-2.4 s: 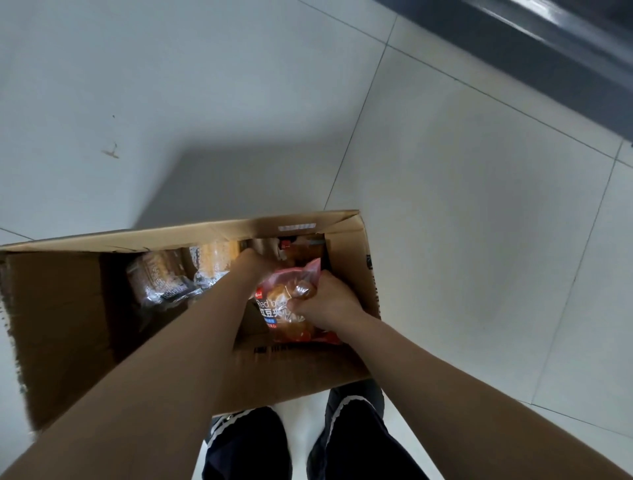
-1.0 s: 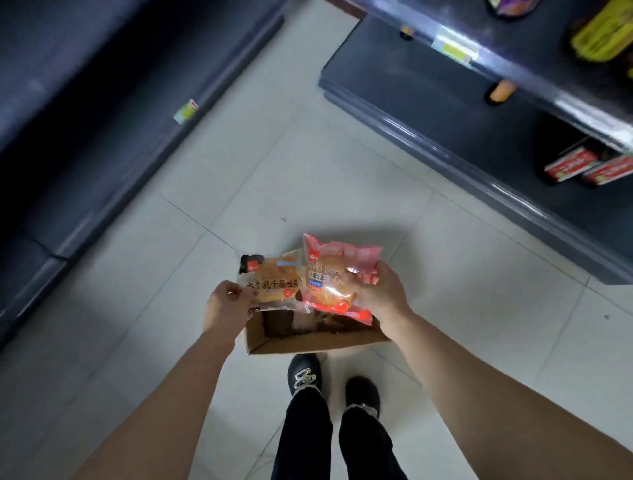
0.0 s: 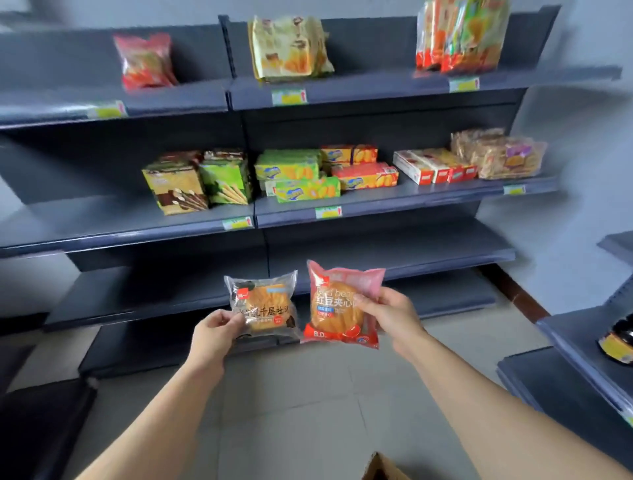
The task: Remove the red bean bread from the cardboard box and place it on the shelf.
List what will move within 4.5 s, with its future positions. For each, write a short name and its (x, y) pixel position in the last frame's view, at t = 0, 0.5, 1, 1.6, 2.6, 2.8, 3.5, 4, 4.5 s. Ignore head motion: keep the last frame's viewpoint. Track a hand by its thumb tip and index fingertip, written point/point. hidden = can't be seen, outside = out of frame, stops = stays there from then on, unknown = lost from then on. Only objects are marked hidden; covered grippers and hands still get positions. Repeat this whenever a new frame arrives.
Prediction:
pink red bean bread pack: (341, 307) (189, 190) (111, 78) (120, 56) (129, 62) stops
clear toast bread pack: (264, 306) (100, 193) (27, 75) (55, 50) (86, 66) (89, 66) (93, 68) (87, 64) (82, 63)
left hand: (243, 319)/(239, 326) (75, 206)/(73, 211) (4, 87)/(3, 91) (35, 56)/(36, 61) (71, 72)/(67, 71) (74, 74)/(68, 70) (75, 73)/(70, 73) (78, 63)/(71, 66) (61, 62)/(62, 68)
right hand: (351, 299)/(357, 294) (194, 173)/(205, 173) (114, 63)/(124, 65) (118, 40)/(127, 42) (122, 47)/(139, 48) (124, 49)/(140, 50) (123, 49)/(138, 50) (121, 48)/(142, 50) (139, 66)/(158, 59)

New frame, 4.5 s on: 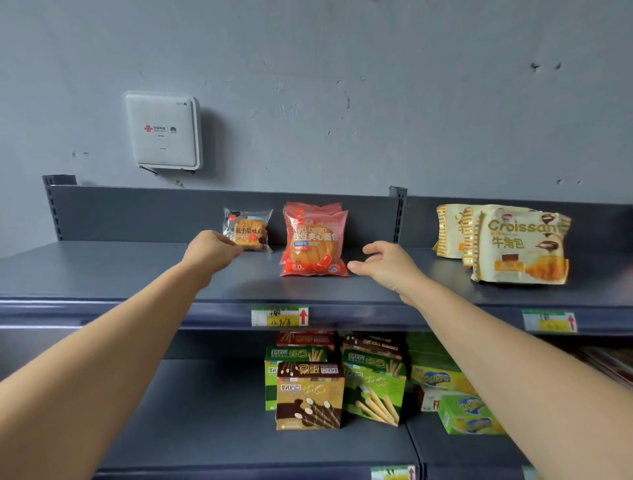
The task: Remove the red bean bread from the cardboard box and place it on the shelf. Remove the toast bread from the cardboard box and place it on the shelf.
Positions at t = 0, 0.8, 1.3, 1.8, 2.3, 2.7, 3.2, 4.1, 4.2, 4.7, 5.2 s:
left hand: (240, 246)/(237, 250) outside outside unknown
right hand: (346, 264)/(360, 249) outside unknown

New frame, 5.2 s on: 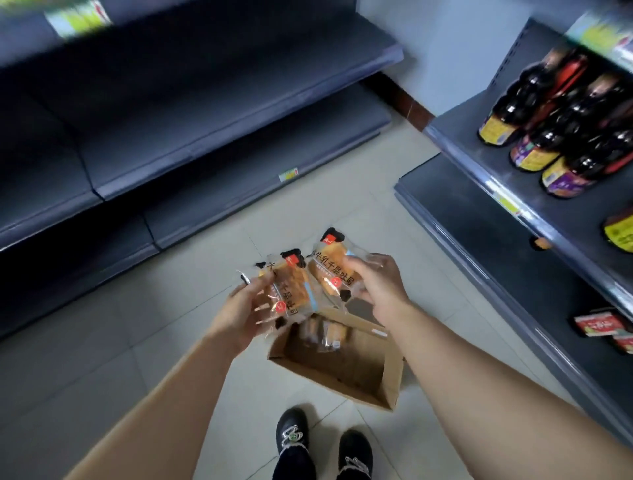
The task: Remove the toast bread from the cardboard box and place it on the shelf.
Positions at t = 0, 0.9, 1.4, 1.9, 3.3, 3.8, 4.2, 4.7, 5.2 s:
clear toast bread pack: (338, 265) outside hidden hidden hidden hidden hidden hidden hidden
clear toast bread pack: (285, 290) outside hidden hidden hidden hidden hidden hidden hidden
left hand: (273, 270)/(281, 285) outside unknown
right hand: (343, 258)/(360, 256) outside unknown

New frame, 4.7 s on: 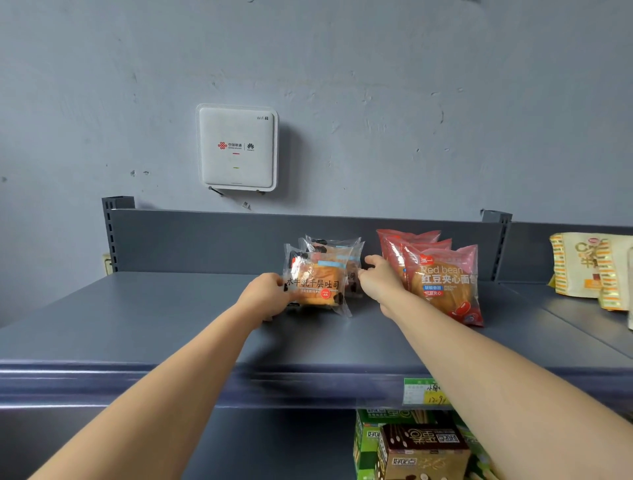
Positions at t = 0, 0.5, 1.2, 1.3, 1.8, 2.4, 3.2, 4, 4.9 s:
left hand: (301, 287)/(287, 286) (288, 303)/(277, 306) (343, 464)/(334, 454) outside outside unknown
right hand: (364, 271)/(367, 254) (359, 291)/(362, 278) (482, 458)/(467, 439) outside unknown

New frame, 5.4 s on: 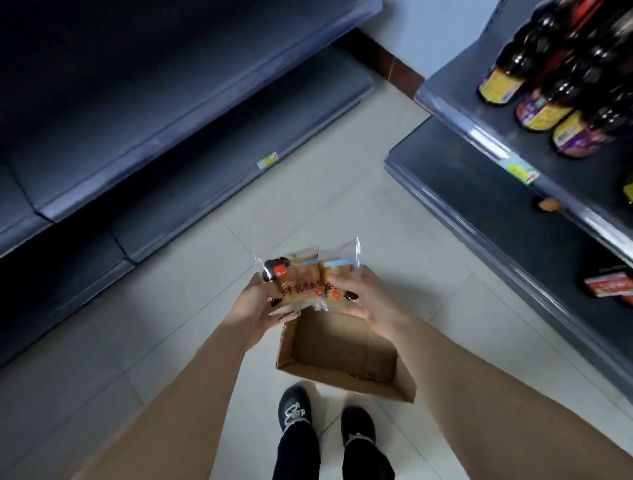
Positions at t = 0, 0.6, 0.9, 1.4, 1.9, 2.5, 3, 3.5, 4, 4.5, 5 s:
clear toast bread pack: (339, 276) (73, 166) outside hidden hidden hidden hidden hidden hidden hidden hidden
clear toast bread pack: (295, 281) outside hidden hidden hidden hidden hidden hidden hidden hidden hidden
left hand: (281, 299)/(286, 277) outside unknown
right hand: (326, 282)/(333, 272) (13, 182)/(75, 157) unknown

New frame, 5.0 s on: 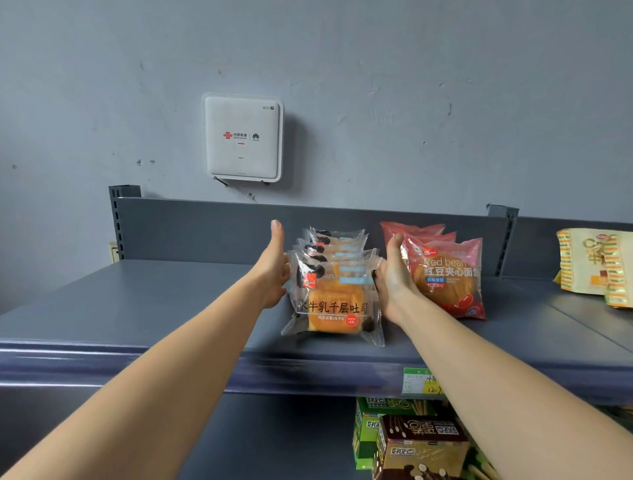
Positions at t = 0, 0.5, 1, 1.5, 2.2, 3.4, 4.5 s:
clear toast bread pack: (334, 305) (334, 305) (334, 305) (334, 305) (334, 305) (337, 301) (322, 298)
left hand: (281, 222)/(301, 263) (292, 214)/(324, 261) (295, 210)/(308, 233) (294, 211)/(311, 236) (287, 215)/(332, 256) (319, 326)/(327, 264) (451, 311)/(380, 260)
right hand: (397, 223)/(362, 257) (389, 220)/(347, 245) (378, 223)/(339, 245) (383, 219)/(339, 244) (382, 232)/(347, 255) (389, 223)/(348, 247) (453, 300)/(461, 266)

